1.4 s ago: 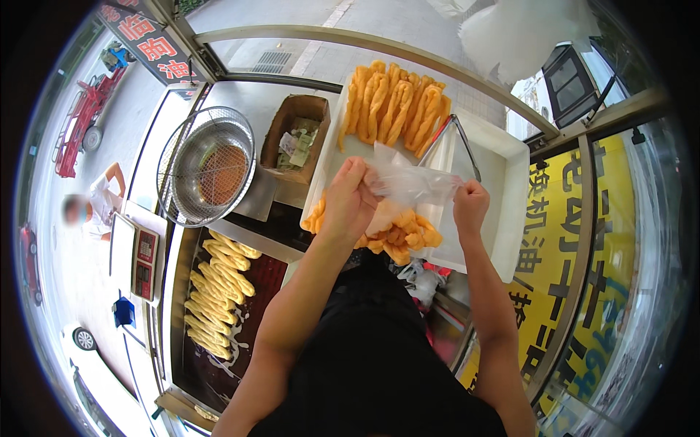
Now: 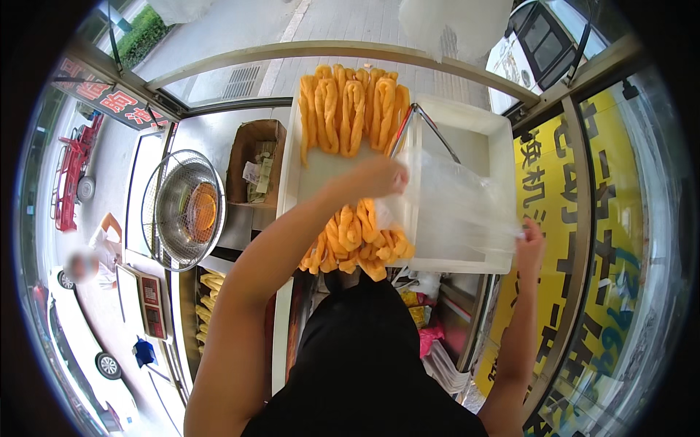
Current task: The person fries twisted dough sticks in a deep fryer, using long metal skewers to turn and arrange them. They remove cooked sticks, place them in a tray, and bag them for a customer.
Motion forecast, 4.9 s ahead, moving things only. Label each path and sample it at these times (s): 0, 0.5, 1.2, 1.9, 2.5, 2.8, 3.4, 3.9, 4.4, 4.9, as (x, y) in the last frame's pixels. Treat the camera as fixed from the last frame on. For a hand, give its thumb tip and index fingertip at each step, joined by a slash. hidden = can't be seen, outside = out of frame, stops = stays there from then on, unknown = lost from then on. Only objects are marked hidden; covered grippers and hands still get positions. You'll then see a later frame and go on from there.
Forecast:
clear plastic bag: (457, 202) (493, 234) (467, 218) (456, 194) (474, 175) (475, 172) (459, 145) (449, 153) (450, 147) (446, 147)
metal tongs with red handle: (419, 126) (428, 131) (385, 167) (458, 158) (337, 153) (326, 154) (399, 172) (366, 156) (358, 144) (344, 147)
golden fried dough stick: (352, 118) (352, 118) (352, 118) (352, 118) (347, 117) (336, 115) (448, 164) (429, 156) stops
golden fried dough stick: (383, 114) (383, 114) (383, 114) (383, 114) (383, 114) (383, 114) (383, 114) (383, 114) (383, 114) (364, 111)
left hand: (391, 202)/(395, 189) (435, 131)/(438, 121) (369, 162)/(368, 158) (434, 200)/(423, 153) (336, 178)/(320, 171) (321, 184)/(308, 177) (359, 185)/(366, 166) (333, 182)/(329, 156) (360, 170)/(340, 160) (335, 173)/(325, 167)
right hand: (521, 233)/(523, 222) (537, 243)/(543, 222) (484, 210)/(476, 197) (442, 173)/(440, 178) (530, 142)/(521, 124) (533, 125)/(521, 128) (521, 94)/(502, 94) (523, 132)/(509, 127) (529, 136)/(515, 131) (517, 129)/(502, 128)

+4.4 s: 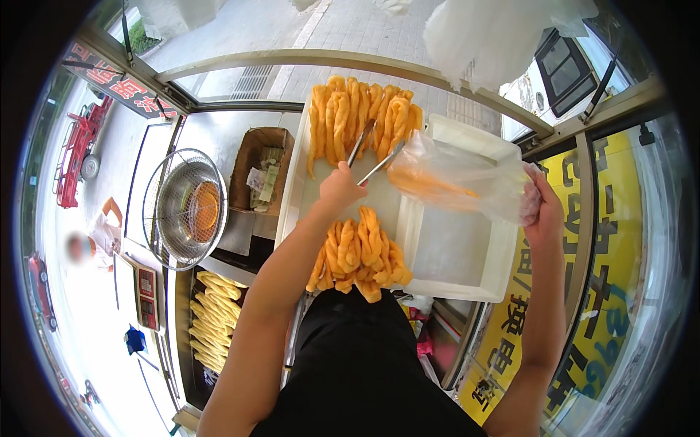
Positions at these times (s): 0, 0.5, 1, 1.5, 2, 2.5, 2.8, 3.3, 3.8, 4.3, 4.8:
metal tongs with red handle: (364, 161) (351, 163) (350, 154) (433, 182) (318, 158) (311, 165) (331, 141) (419, 166) (350, 159) (345, 161) (391, 113)
golden fried dough stick: (394, 126) (374, 132) (391, 105) (456, 191) (430, 181) (432, 182) (437, 183) hidden hidden hidden hidden
golden fried dough stick: (337, 127) (337, 127) (337, 127) (337, 127) (337, 127) (325, 124) (374, 78) (455, 171) (444, 176) (444, 176) hidden
left hand: (364, 188)/(345, 176) (339, 190)/(329, 182) (328, 197)/(320, 187) (396, 188)/(402, 174) (314, 189)/(296, 178) (305, 196)/(294, 192) (318, 193)/(308, 176) (383, 178)/(391, 163) (343, 199)/(320, 184) (345, 189)/(330, 186) (399, 145)/(387, 146)
right hand: (539, 175)/(525, 168) (528, 168)/(513, 164) (523, 159)/(508, 154) (522, 159)/(508, 155) (523, 157)/(508, 152) (522, 157)/(508, 153) (518, 153)/(505, 148) (520, 147)/(505, 141) (533, 159)/(519, 153) stops

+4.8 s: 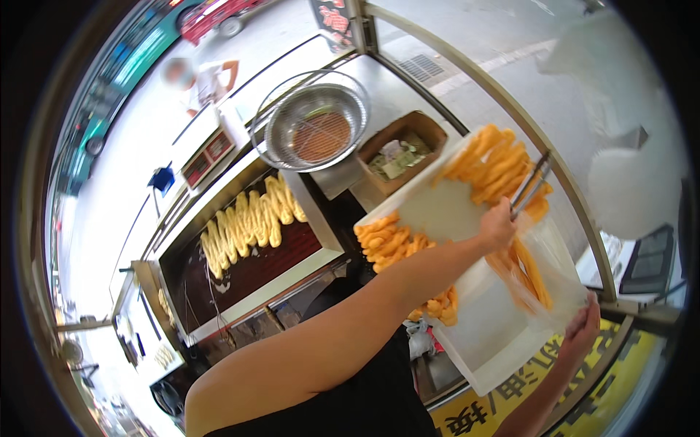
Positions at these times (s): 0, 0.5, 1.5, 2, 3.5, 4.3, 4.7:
clear plastic bag: (536, 273) (479, 182) (180, 143) (172, 144) (186, 141) stops
metal tongs with red handle: (527, 190) (254, 99) (131, 172) (133, 175) (119, 196) (239, 213) (239, 213)
left hand: (515, 219)/(506, 211) (347, 129)/(342, 113) (153, 166)/(150, 168) (153, 167)/(151, 169) (148, 184)/(147, 189) (291, 213)/(292, 204) (276, 236)/(276, 231)
right hand: (595, 303)/(590, 291) (633, 179)/(620, 163) (185, 103)/(188, 106) (157, 112)/(159, 114) (164, 119)/(169, 109) (492, 252)/(489, 257) (502, 244)/(502, 249)

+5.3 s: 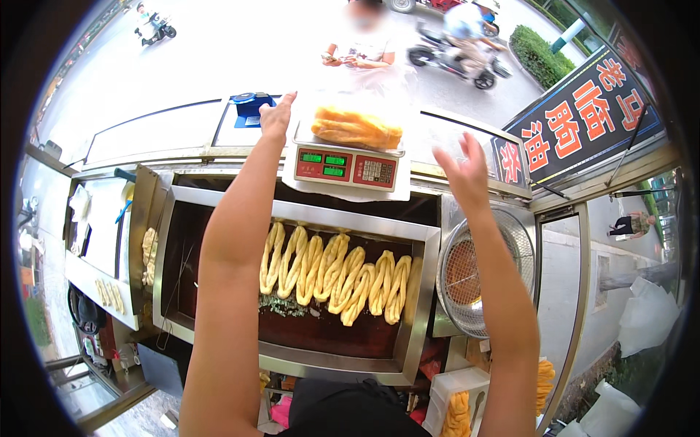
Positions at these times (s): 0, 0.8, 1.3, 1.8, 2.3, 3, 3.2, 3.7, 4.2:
clear plastic bag: (359, 118) (432, 98) (448, 127) (441, 140) stops
long metal skewer with loop handle: (175, 290) (175, 290) (175, 290) (175, 290) (175, 290) (181, 285) (171, 281) (297, 344) (340, 338)
long metal skewer with dark handle: (231, 325) (231, 325) (231, 325) (231, 325) (231, 325) (226, 322) (231, 328) (365, 386) (378, 382)
left hand: (292, 98)/(269, 109) (390, 17)/(391, 13) (432, 85)/(433, 78) (287, 202)/(286, 191) (183, 356)/(169, 352) (176, 334)/(179, 330) (180, 343)/(182, 335) (278, 377)/(283, 379) (319, 366)/(315, 366)
right hand: (439, 156)/(465, 138) (517, 57)/(512, 57) (494, 121)/(489, 121) (495, 123)/(507, 118) (294, 371)/(295, 357) (224, 353)/(229, 359) (239, 364)/(242, 369) outside/(367, 434) (369, 434)/(376, 428)

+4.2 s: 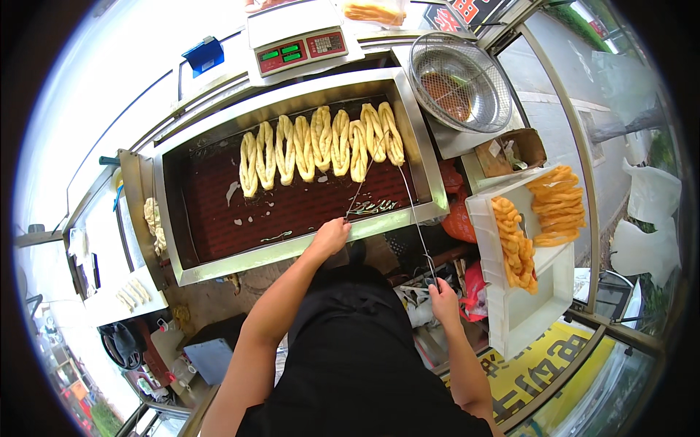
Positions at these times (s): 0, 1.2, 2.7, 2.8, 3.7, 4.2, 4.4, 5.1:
long metal skewer with loop handle: (359, 191) (322, 210) (284, 200) (283, 200) (262, 217) (248, 222) (240, 218) (221, 240)
long metal skewer with dark handle: (413, 213) (401, 213) (364, 217) (364, 216) (360, 217) (334, 212) (320, 215) (296, 222)
pale twisted dough stick: (285, 150) (285, 150) (285, 150) (285, 150) (285, 150) (254, 163) (247, 166) (260, 163)
pale twisted dough stick: (304, 149) (304, 149) (304, 149) (304, 149) (304, 149) (289, 151) (290, 156) (301, 153)
pale twisted dough stick: (322, 139) (322, 139) (310, 146) (310, 145) (303, 148) (300, 148) (300, 148) (316, 140)
pale twisted dough stick: (340, 142) (332, 144) (342, 150) (342, 150) (340, 157) stops
pale twisted dough stick: (373, 132) (376, 141) stops
left hand: (350, 225)/(346, 230) (318, 258)/(318, 263) (285, 239)/(286, 243) (283, 239)/(284, 241) (270, 260)/(268, 262) (260, 259)/(271, 259) (255, 263)/(260, 265) (238, 280)/(239, 281)
right hand: (432, 286)/(436, 280) (423, 270)/(427, 263) (396, 271)/(401, 263) (395, 271)/(400, 263) (390, 268)/(397, 258) (377, 270)/(383, 260) (368, 268)/(374, 258) (351, 274)/(356, 262)

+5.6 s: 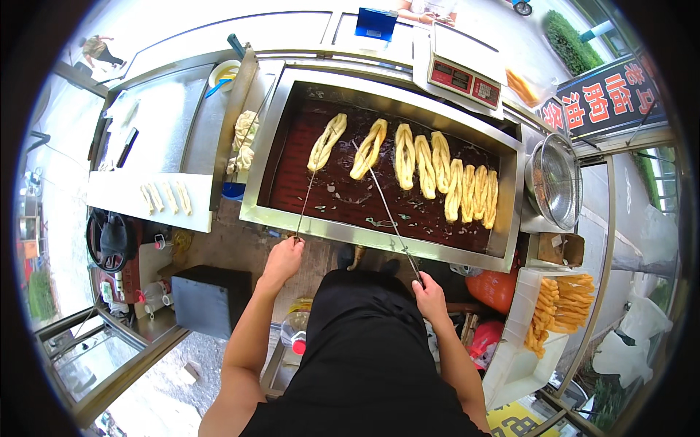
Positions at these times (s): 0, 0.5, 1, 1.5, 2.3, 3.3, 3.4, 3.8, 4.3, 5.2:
long metal skewer with loop handle: (306, 199) (304, 198) (301, 194) (313, 182) (273, 167) (276, 190) stops
long metal skewer with dark handle: (389, 215) (400, 218) (384, 192) (371, 204) (367, 208) stops
pale twisted dough stick: (327, 142) (321, 140) (330, 142) (351, 146) (376, 146) stops
pale twisted dough stick: (369, 150) (384, 148) (391, 147) stops
raw dough strip: (184, 198) (184, 198) (184, 198) (184, 198) (184, 198) (184, 198) (184, 198) (185, 200) (208, 189) (335, 153)
left hand: (302, 242)/(301, 246) (297, 246)/(290, 248) (291, 242)/(303, 242) (294, 231)/(294, 238) (265, 219)/(269, 226) (184, 193)/(182, 187) (181, 185)/(179, 180) (184, 194)/(181, 192) (190, 192)/(195, 178) (327, 108)/(328, 104)
right hand: (415, 282)/(419, 273) (422, 275)/(426, 268) (418, 269)/(419, 261) (387, 281)/(395, 274) (357, 249)/(372, 244) (318, 253)/(324, 249) (273, 242)/(278, 237) (198, 213)/(201, 201) (222, 200)/(227, 188) (352, 201)/(360, 199)

